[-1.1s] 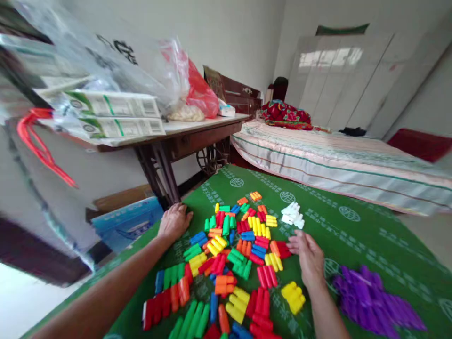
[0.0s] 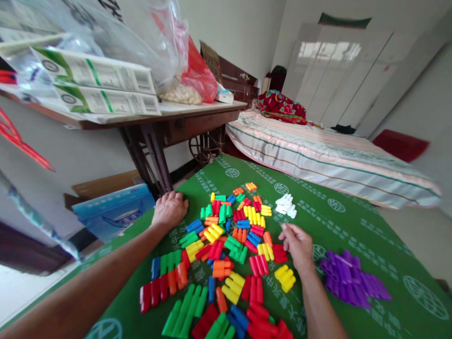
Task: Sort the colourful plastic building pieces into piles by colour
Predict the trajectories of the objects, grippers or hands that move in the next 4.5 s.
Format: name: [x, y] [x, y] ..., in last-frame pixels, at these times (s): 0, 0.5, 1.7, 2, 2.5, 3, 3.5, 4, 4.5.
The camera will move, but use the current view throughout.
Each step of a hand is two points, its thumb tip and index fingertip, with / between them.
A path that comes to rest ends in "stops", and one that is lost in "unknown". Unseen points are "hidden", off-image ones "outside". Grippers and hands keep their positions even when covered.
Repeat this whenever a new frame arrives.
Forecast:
yellow three-prong piece: [266, 251] [266, 251] [248, 239] [240, 233] [240, 227] [235, 225] stops
orange two-prong piece: [268, 239] [268, 238] [267, 224] [287, 221] [279, 232] [281, 235] [278, 239] [274, 236] [271, 237]
left hand: [187, 200]/[182, 199] [188, 201]/[183, 199] [250, 241]/[251, 245] [244, 235]/[244, 235] [241, 228]/[244, 217] [192, 203]/[190, 199] [194, 202]/[186, 199] [196, 198]/[186, 197] [195, 198]/[186, 197]
right hand: [283, 224]/[281, 228] [270, 234]/[271, 232] [271, 222]/[269, 225] [287, 220]/[287, 222] [279, 232]/[278, 234] [280, 233]/[278, 235] [279, 235]/[279, 246] [274, 233]/[273, 234] [273, 235]/[273, 239]

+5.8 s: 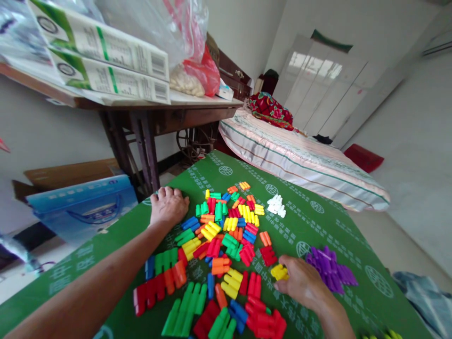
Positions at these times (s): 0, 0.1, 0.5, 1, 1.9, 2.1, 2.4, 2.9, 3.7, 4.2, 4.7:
yellow three-prong piece: [279, 272] [280, 262] [258, 206] [257, 209] [309, 220] stops
yellow pronged piece: [252, 218] [252, 218] [252, 218] [252, 218] [252, 218] [252, 218] [252, 218] [252, 218] [245, 207] [255, 204] [288, 215]
right hand: [281, 285]/[279, 272] [279, 273]/[278, 259] [260, 211]/[260, 204] [260, 216]/[258, 207] [306, 225]/[309, 216] [308, 217]/[313, 215] [306, 213]/[307, 212] [248, 217]/[247, 211] [246, 212]/[245, 209] [259, 211]/[257, 202] unknown

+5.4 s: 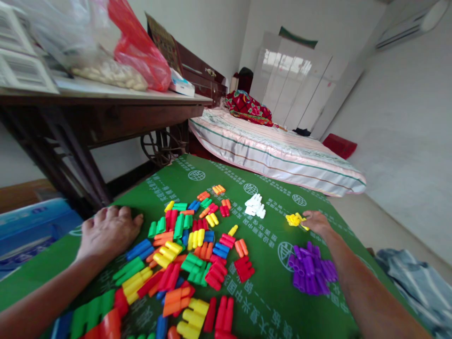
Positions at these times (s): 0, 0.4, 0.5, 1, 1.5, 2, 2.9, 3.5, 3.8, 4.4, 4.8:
yellow three-prong piece: [196, 239] [196, 239] [196, 239] [196, 239] [196, 239] [196, 239] [196, 239] [196, 239] [196, 239] [196, 239] [190, 247]
yellow two-prong piece: [212, 219] [212, 219] [212, 219] [212, 219] [212, 219] [207, 221] [285, 206] [288, 215] stops
right hand: [303, 223]/[301, 216] [299, 214]/[299, 211] [287, 213]/[285, 208] [239, 234]/[230, 238] [217, 224]/[212, 221] [213, 228]/[208, 220] [292, 210]/[282, 206] [286, 212]/[281, 209] [282, 207]/[283, 204] [231, 225]/[227, 218] [200, 250]/[185, 253]

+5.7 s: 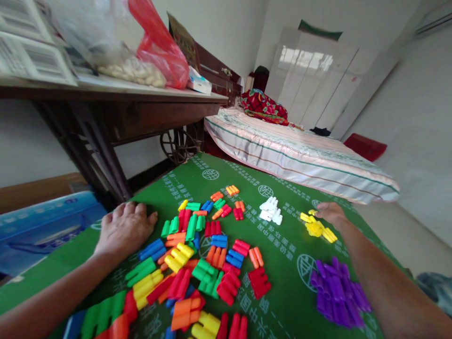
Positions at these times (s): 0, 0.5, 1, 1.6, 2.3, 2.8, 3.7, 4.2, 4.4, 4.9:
yellow three-prong piece: [179, 257] [179, 257] [179, 257] [179, 257] [214, 234] [327, 218] [325, 223] [330, 230] stops
left hand: [155, 213]/[145, 212] [156, 213]/[145, 212] [156, 214]/[145, 213] [153, 217]/[144, 214] [155, 214]/[144, 213] [155, 213]/[144, 213] [157, 213]/[146, 212] [154, 216]/[145, 212] [155, 217]/[144, 212] [136, 241]/[136, 225]
right hand: [316, 214]/[314, 211] [313, 211]/[309, 210] [309, 207]/[305, 210] [178, 273]/[178, 266] [208, 243]/[209, 233] [323, 215]/[324, 216] [325, 216]/[328, 225] [287, 276]/[284, 277] outside outside

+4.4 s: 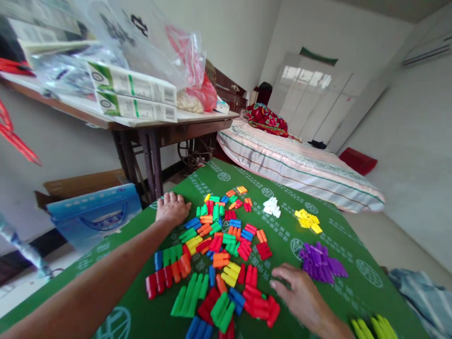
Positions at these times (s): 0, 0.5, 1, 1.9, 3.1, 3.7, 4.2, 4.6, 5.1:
yellow three-prong piece: [230, 274] [230, 274] [230, 274] [238, 260] [306, 212] [304, 212] hidden hidden hidden
left hand: [190, 203]/[180, 199] [181, 217]/[177, 208] [180, 218]/[176, 209] [180, 215]/[175, 206] [177, 218]/[172, 208] [178, 217]/[173, 208] [180, 217]/[175, 208] stops
right hand: [274, 280]/[270, 283] [282, 323]/[276, 327] [232, 280]/[228, 282] [236, 268]/[235, 265] [310, 212]/[312, 215] [307, 208]/[309, 213] [265, 238]/[262, 236] [256, 265]/[253, 258] [250, 273]/[245, 271]

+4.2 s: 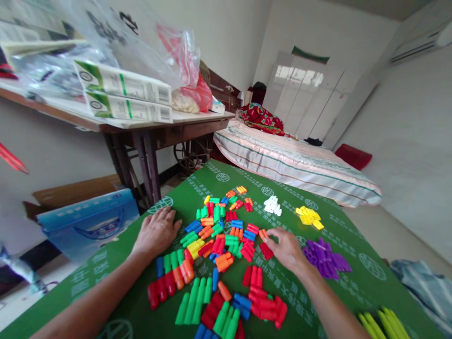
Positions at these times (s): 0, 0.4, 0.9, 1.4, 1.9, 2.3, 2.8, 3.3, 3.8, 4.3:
right hand: [268, 237]/[265, 235] [261, 265]/[256, 258] [255, 274]/[250, 272] [253, 277]/[247, 276] [254, 272]/[247, 272] [254, 272]/[248, 272] [255, 273]/[248, 273] [254, 274]/[248, 274] [253, 276]/[247, 277] [287, 249]/[294, 236]

